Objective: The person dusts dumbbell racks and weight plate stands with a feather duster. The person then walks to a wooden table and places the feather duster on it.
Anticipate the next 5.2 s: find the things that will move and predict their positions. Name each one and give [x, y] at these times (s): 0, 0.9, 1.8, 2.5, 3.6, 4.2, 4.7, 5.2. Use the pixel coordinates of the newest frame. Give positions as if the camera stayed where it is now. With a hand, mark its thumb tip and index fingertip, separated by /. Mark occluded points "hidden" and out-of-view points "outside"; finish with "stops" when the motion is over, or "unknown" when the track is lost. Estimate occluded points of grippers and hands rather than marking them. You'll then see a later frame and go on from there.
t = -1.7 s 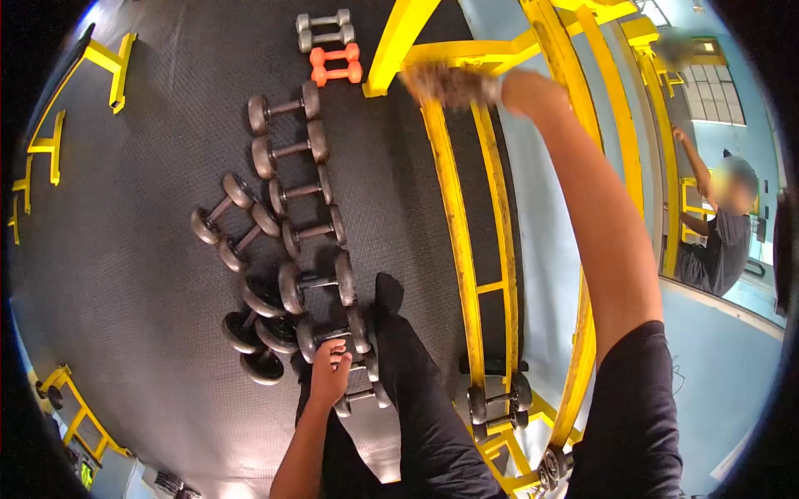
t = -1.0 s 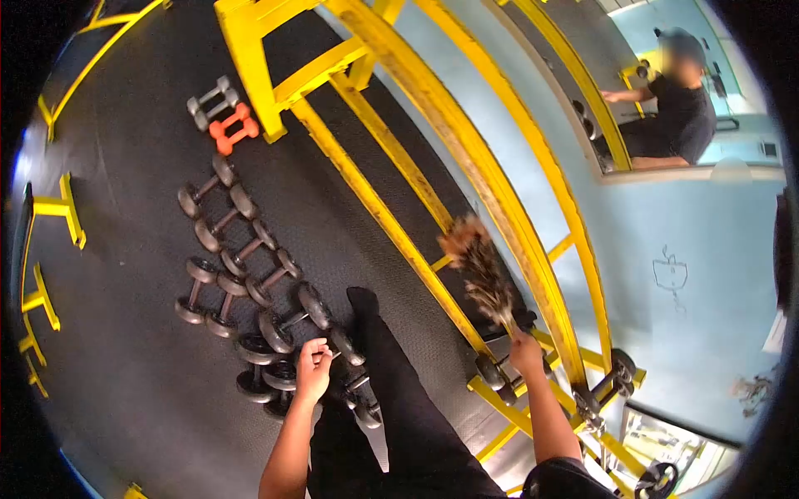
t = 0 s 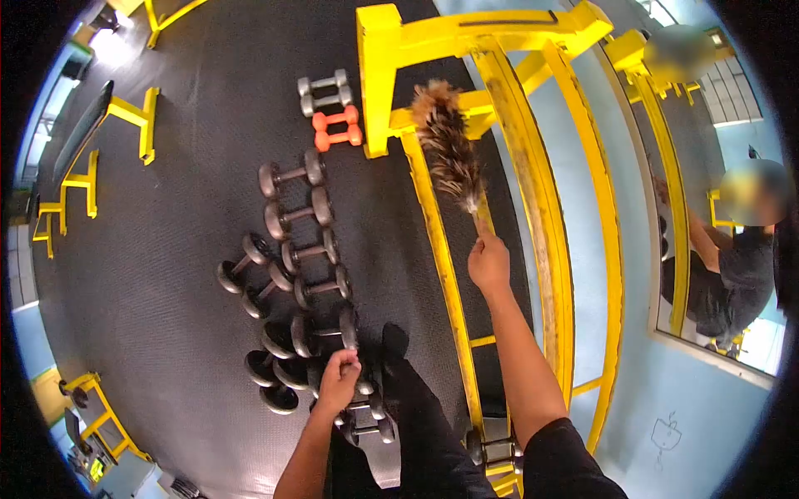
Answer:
brown feather duster: [451, 152] [416, 156] [468, 135] [467, 115] [609, 102] [488, 65] [449, 77] [448, 182]
left hand: [355, 365]/[351, 353] [409, 197]/[405, 183] [384, 218]/[381, 205] [378, 249]/[377, 237] [417, 251]/[414, 229] [393, 192]/[388, 176] [396, 184]/[390, 166] [387, 226]/[380, 203]
right hand: [478, 238]/[481, 218] [443, 231]/[443, 228] [482, 210]/[483, 207] [465, 125]/[461, 124] [581, 200]/[575, 186] [539, 202]/[542, 170] [493, 218]/[504, 184] [519, 314]/[523, 280]

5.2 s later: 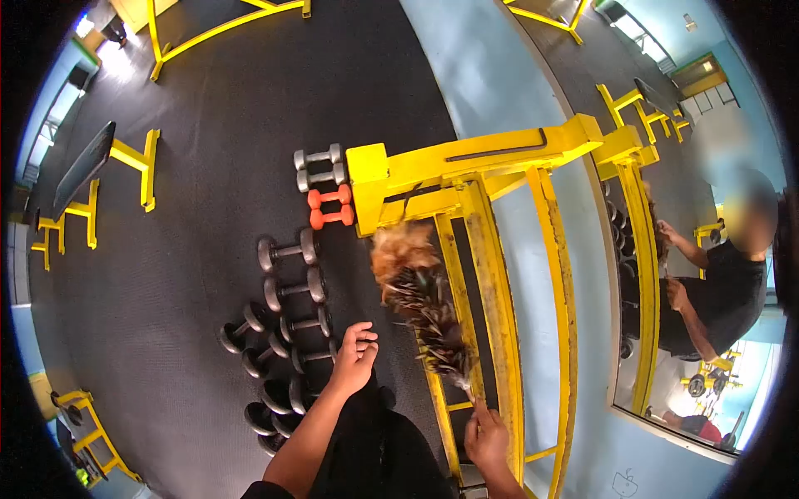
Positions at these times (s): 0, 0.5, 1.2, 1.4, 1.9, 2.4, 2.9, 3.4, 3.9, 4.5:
brown feather duster: [426, 312] [417, 198] [382, 266] [344, 249] [365, 273] [264, 179] [329, 118] [371, 126] [341, 176] [342, 197]
left hand: [374, 346]/[368, 326] [354, 363]/[346, 343] [320, 363]/[312, 346] [311, 365]/[303, 347] [286, 386]/[273, 368] [244, 331]/[237, 316] [231, 154]/[234, 153] [266, 91]/[272, 93] [305, 106]/[317, 113] [295, 118]/[306, 122]
right hand: [474, 418]/[479, 394] [507, 331]/[503, 302] [423, 316]/[422, 302] [407, 313]/[404, 300] [388, 326]/[390, 314] [319, 263]/[322, 252] [300, 171]/[308, 169] [286, 151]/[293, 158] [277, 193]/[268, 203] [296, 213]/[293, 222]

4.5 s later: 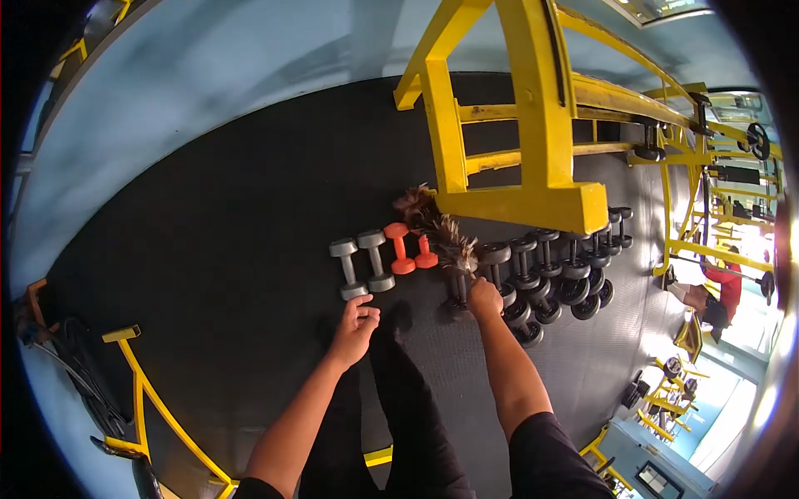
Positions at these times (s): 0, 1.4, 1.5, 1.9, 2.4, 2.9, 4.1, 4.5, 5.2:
brown feather duster: [441, 232] [426, 78] [408, 100] [385, 174] [495, 325] [521, 484] outside outside [574, 483]
left hand: [377, 316]/[372, 298] [363, 285]/[363, 271] [358, 298]/[357, 285] [334, 319]/[330, 309] [394, 360]/[393, 340] [455, 463]/[467, 443] [556, 442]/[555, 434] [588, 453]/[588, 448] [597, 451]/[597, 447]
right hand: [475, 285]/[479, 287] [455, 189]/[456, 149] [438, 188]/[439, 158] [424, 240]/[423, 227] [505, 436]/[503, 421] outside outside outside [565, 493]/[559, 493]

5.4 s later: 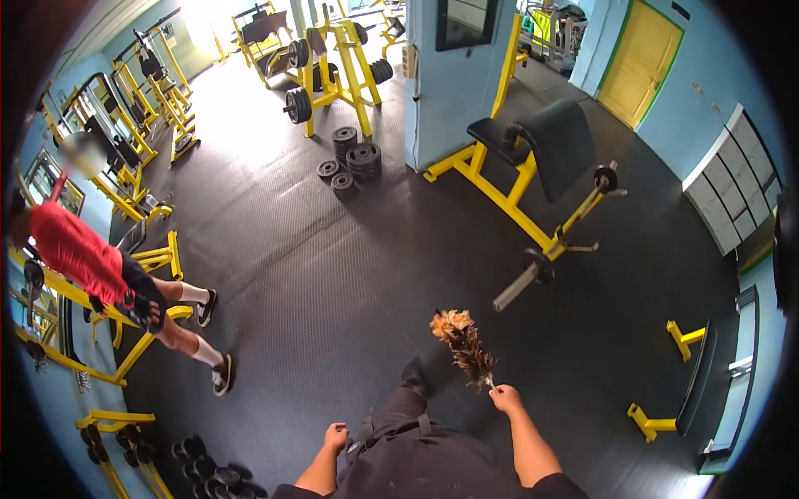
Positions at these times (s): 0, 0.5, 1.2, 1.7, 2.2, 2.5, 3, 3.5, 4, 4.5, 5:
brown feather duster: [466, 348] [449, 262] [324, 135] [291, 80] [285, 45] [283, 40] [288, 32] [281, 62] [289, 37] [296, 66] [318, 51]
left hand: [347, 429]/[344, 423] [321, 269]/[321, 268] [274, 230]/[274, 232] [246, 132]/[246, 132] [262, 80]/[263, 81] [270, 66]/[272, 66] [275, 58]/[278, 58] [270, 64]/[272, 64] [272, 65]/[273, 65] [277, 48]/[278, 47] [295, 39]/[296, 36]
right hand: [488, 391]/[493, 392] [464, 289]/[470, 297] [350, 141]/[351, 145] [309, 84]/[310, 86] [302, 44]/[303, 44] [300, 39]/[301, 38] [289, 31]/[294, 31] [279, 64]/[282, 64] [286, 39]/[289, 38] [293, 71]/[296, 70] [309, 64]/[311, 65]

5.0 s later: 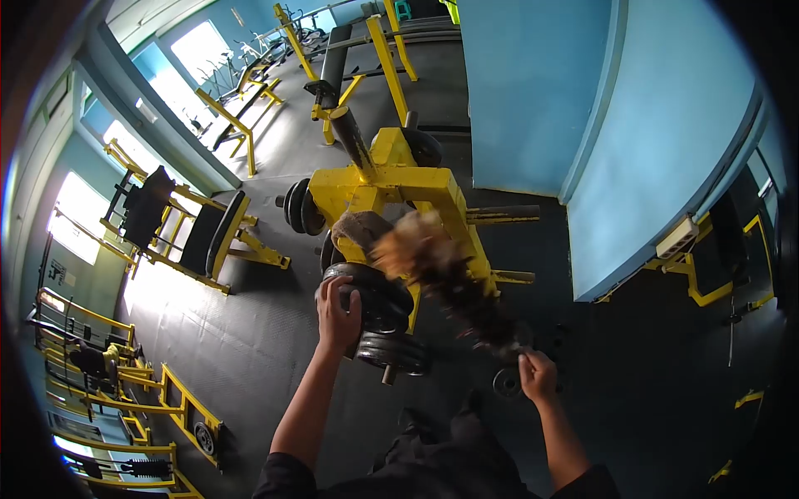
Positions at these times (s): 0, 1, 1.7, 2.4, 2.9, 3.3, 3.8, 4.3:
brown feather duster: [449, 282] [417, 207] [426, 280] [330, 154] [340, 156] [337, 146] [334, 139] [322, 112]
grey-brown cloth rag: [361, 228] [333, 216] [282, 212] [336, 208] [342, 221] [353, 214] [342, 208] [366, 216]
left hand: [353, 296]/[346, 282] [275, 212]/[278, 202] [238, 197]/[232, 193] [312, 196]/[307, 193] [322, 225]/[322, 203] [329, 214]/[326, 194] [309, 183]/[335, 188] [343, 225]/[338, 201]
right hand: [521, 358]/[519, 351] [502, 281]/[501, 272] [498, 340]/[498, 336] [437, 237]/[415, 206] [422, 229]/[407, 206] [417, 230]/[403, 204] [417, 224]/[405, 197] [363, 226]/[367, 213]

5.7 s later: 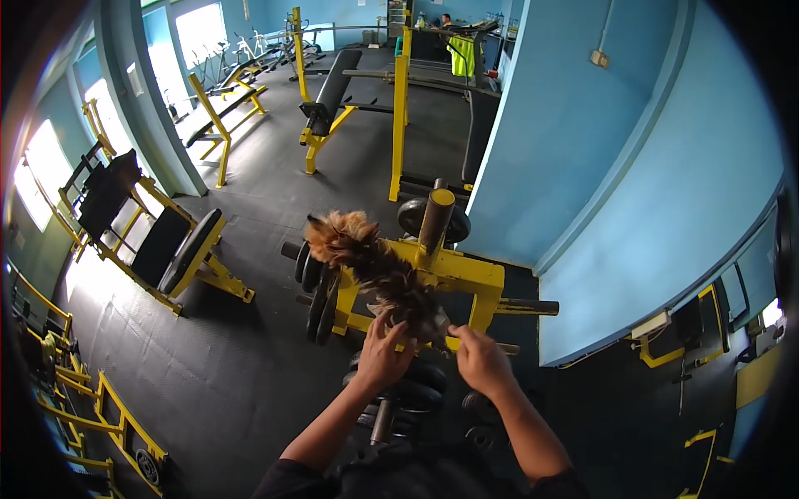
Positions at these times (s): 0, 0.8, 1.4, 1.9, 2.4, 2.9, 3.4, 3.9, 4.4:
brown feather duster: [382, 277] [515, 276] [478, 262] [494, 223] [511, 279] [409, 264] [485, 264] [493, 265] [495, 239]
left hand: [413, 344]/[408, 324] [433, 292]/[426, 274] [425, 282]/[410, 270] [423, 280]/[406, 270] [421, 278]/[404, 267] [368, 310]/[364, 301] [365, 332]/[360, 325] [404, 327]/[390, 312] [460, 284]/[452, 262]
right hand: [461, 348]/[455, 332] [565, 357]/[563, 346] [556, 312]/[549, 304] [554, 283]/[549, 274] [588, 316]/[582, 309] [509, 330]/[502, 321] [559, 359]/[557, 354] [547, 351]/[545, 344] [548, 302]/[545, 295]

